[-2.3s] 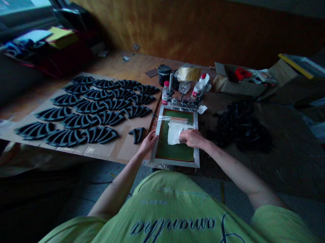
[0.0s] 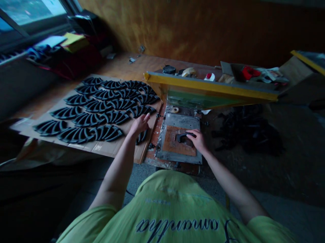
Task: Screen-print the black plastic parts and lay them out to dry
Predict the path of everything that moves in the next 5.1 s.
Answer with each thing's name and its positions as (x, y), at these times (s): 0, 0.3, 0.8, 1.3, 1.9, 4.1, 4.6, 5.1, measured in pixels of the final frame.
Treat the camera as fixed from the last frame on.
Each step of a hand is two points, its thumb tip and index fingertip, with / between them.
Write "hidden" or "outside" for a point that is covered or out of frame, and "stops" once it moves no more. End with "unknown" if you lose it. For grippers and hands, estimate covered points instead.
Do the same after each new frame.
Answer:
hinged green printing screen: (203, 95) (202, 95) (180, 137) (180, 138) (182, 137) (202, 97) (180, 136) (180, 137)
small ink squeegee: hidden hidden (184, 121) (185, 137) (185, 117) hidden (184, 120) (184, 138)
black T-shaped plastic part: (183, 137) (180, 136) hidden hidden hidden (127, 139) stops
left hand: (150, 113)/(150, 118) (151, 89)/(166, 94) (163, 137)/(160, 130) (162, 136)/(161, 133) (161, 133)/(160, 128) (151, 88)/(162, 95) (162, 137)/(159, 131) (162, 137)/(160, 133)
right hand: (188, 134)/(186, 132) (186, 141)/(181, 137) (192, 121)/(193, 111) (188, 141)/(185, 143) (187, 119)/(188, 107) (187, 140)/(183, 140) (191, 121)/(192, 112) (183, 142)/(183, 143)

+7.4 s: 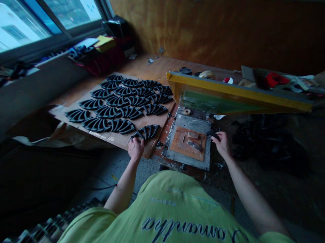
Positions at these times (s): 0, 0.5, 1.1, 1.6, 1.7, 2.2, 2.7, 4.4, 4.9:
hinged green printing screen: (223, 97) (223, 97) (223, 97) (220, 98) (221, 97) (190, 138) (190, 138) (216, 96) (216, 96)
small ink squeegee: hidden hidden hidden hidden hidden (195, 123) (194, 138) hidden hidden
black T-shaped plastic part: (142, 133) (141, 132) (144, 119) (145, 120) stops
black T-shaped plastic part: (138, 134) (137, 134) (140, 120) (141, 121) stops
black T-shaped plastic part: (135, 137) (133, 137) (137, 122) stops
black T-shaped plastic part: (213, 134) (187, 139) (187, 138) (190, 139) (189, 139) hidden hidden hidden hidden
left hand: (144, 139)/(140, 139) (155, 136)/(150, 134) (155, 128)/(153, 124) (166, 96)/(172, 95) (168, 91)/(178, 95) (173, 135)/(170, 128) (173, 135)/(171, 130) unknown
right hand: (212, 137)/(213, 134) (191, 139)/(186, 138) (192, 140)/(187, 137) (182, 153)/(179, 146) (191, 149)/(187, 146) (196, 126)/(199, 115) (193, 144)/(192, 144) (227, 152)/(229, 155) (201, 144)/(196, 138)

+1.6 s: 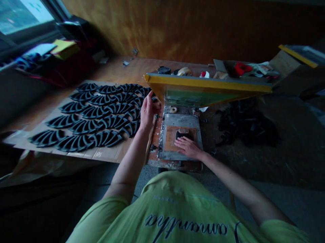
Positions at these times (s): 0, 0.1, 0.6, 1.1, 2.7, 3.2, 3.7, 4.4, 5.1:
hinged green printing screen: (201, 92) (201, 91) (182, 135) (181, 135) (197, 91) (197, 91) (184, 134) (181, 136) (187, 129)
small ink squeegee: hidden hidden (183, 119) (185, 134) hidden hidden (184, 112) (185, 136) (185, 109)
black T-shaped plastic part: (182, 136) (181, 136) hidden hidden hidden hidden (142, 141) stops
left hand: (149, 98)/(155, 96) (149, 93)/(161, 95) (164, 136)/(160, 130) (164, 136)/(161, 132) unknown
right hand: (177, 151)/(173, 145) (184, 145)/(180, 143) (184, 122)/(185, 111) (185, 140)/(184, 140) (217, 140)/(218, 142) (193, 138)/(187, 133) unknown

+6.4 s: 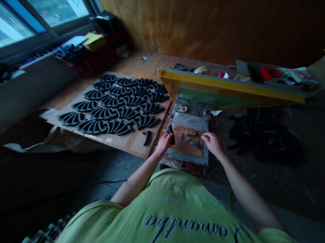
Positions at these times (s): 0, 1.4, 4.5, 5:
hinged green printing screen: (218, 92) (193, 133) (215, 93) (194, 131)
black T-shaped plastic part: (172, 135) (143, 136) stops
left hand: (172, 134)/(172, 139) (165, 120)/(169, 123) (154, 113)/(154, 117) (162, 116)/(170, 121)
right hand: (204, 138)/(202, 137) (213, 128)/(211, 128) (195, 140)/(188, 136) (216, 124)/(210, 125)

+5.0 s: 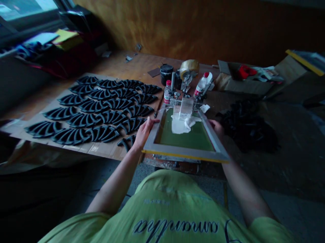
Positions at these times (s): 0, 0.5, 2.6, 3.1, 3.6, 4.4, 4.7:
hinged green printing screen: (184, 130) (179, 135) (206, 92) (206, 92) (206, 92) (206, 92) (199, 92)
small ink squeegee: (187, 107) (179, 134) hidden hidden hidden hidden hidden
black T-shaped plastic part: hidden hidden hidden hidden (216, 131) (180, 134) (186, 134)
left hand: (151, 118)/(159, 122) (160, 136)/(158, 132) unknown
right hand: (204, 121)/(199, 123) (182, 136)/(179, 137) (218, 119)/(220, 115) unknown

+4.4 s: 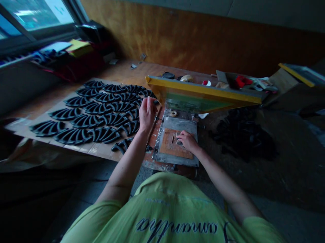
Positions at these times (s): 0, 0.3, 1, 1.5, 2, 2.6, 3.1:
hinged green printing screen: (198, 97) (196, 97) (195, 102) (178, 139) (178, 139) (178, 139) (198, 95)
small ink squeegee: hidden hidden hidden (181, 123) (179, 144) (180, 122) hidden
left hand: (149, 98)/(156, 102) (153, 93)/(158, 100) (150, 93)/(159, 101) (159, 138)/(157, 132) (159, 137)/(158, 134) (159, 135)/(158, 130) (153, 96)/(161, 100)
right hand: (179, 139)/(176, 139) (174, 144)/(170, 140) (173, 146)/(172, 137) (188, 124)/(191, 115) (182, 144)/(180, 146) (179, 127)/(178, 118) (186, 138)/(190, 139)

